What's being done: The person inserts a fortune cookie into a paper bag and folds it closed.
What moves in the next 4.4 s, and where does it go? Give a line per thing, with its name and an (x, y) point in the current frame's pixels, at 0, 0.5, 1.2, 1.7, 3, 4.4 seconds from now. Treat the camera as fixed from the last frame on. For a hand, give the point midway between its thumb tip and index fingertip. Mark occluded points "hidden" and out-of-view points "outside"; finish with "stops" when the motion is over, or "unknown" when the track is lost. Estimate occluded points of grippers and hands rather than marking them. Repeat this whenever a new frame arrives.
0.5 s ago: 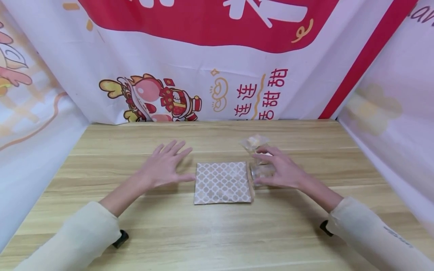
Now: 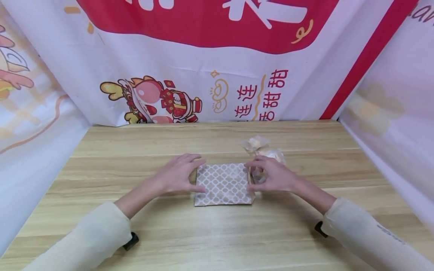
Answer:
patterned paper bag: (223, 184) (223, 184) (218, 183) (214, 182) stops
left hand: (203, 175) (212, 182) (209, 183) (205, 183) stops
right hand: (242, 177) (243, 180) (240, 179) (235, 180) (232, 180) (232, 170)

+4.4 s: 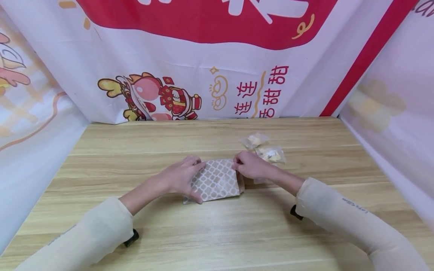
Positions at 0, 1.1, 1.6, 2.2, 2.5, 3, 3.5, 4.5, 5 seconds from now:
left hand: (202, 181) (204, 178) (210, 176) stops
right hand: (232, 168) (232, 176) (233, 177) (230, 176) (229, 175) (232, 179) (235, 179) (255, 164) (268, 155)

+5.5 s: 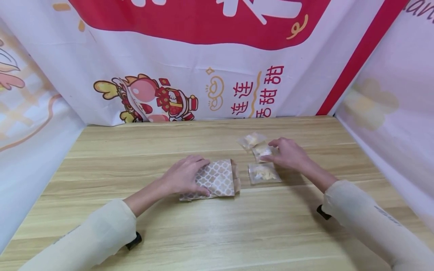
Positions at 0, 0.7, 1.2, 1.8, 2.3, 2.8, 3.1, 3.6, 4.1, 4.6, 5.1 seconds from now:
fortune cookie in clear wrapper: (265, 153) (263, 151) (268, 151) (269, 149) (267, 150) (257, 154) (252, 159) (248, 166) (246, 170) (245, 174) (243, 176)
right hand: (262, 152) (261, 157) (266, 150) (266, 150) (263, 149) (255, 155) (250, 160) (245, 168) (243, 171) (242, 174) (239, 174)

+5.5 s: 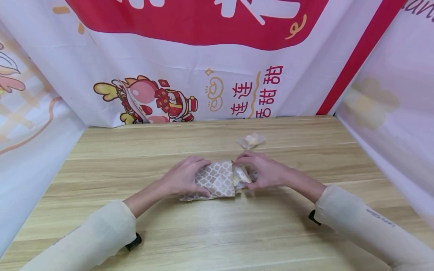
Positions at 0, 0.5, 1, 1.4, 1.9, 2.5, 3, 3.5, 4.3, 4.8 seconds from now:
right hand: (236, 175) (232, 177) (236, 175) (234, 176) (232, 178) (230, 176) (230, 174) (248, 163) (261, 172) (266, 173)

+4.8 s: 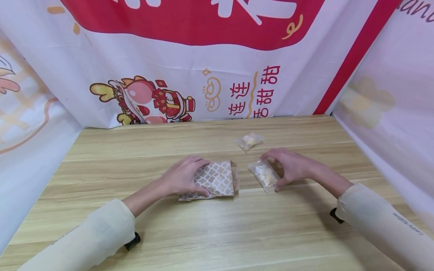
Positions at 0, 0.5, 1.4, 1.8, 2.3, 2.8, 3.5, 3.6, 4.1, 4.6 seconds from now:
fortune cookie in clear wrapper: (265, 175) (265, 175) (262, 175) (262, 174) (261, 174) (259, 173) (256, 168) (256, 169) (251, 172) (244, 179)
right hand: (264, 173) (264, 172) (263, 172) (262, 173) (262, 172) (261, 171) (259, 166) (258, 166) (253, 169) (246, 176)

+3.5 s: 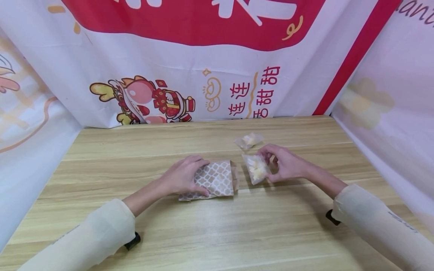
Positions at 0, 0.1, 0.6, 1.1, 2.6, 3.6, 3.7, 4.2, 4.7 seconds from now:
fortune cookie in clear wrapper: (256, 169) (256, 169) (251, 173) (244, 179) (235, 178) (234, 179) (235, 179) (234, 178) hidden
right hand: (259, 166) (258, 166) (252, 169) (246, 176) (229, 175) (232, 176) (231, 177) (228, 175) (227, 178)

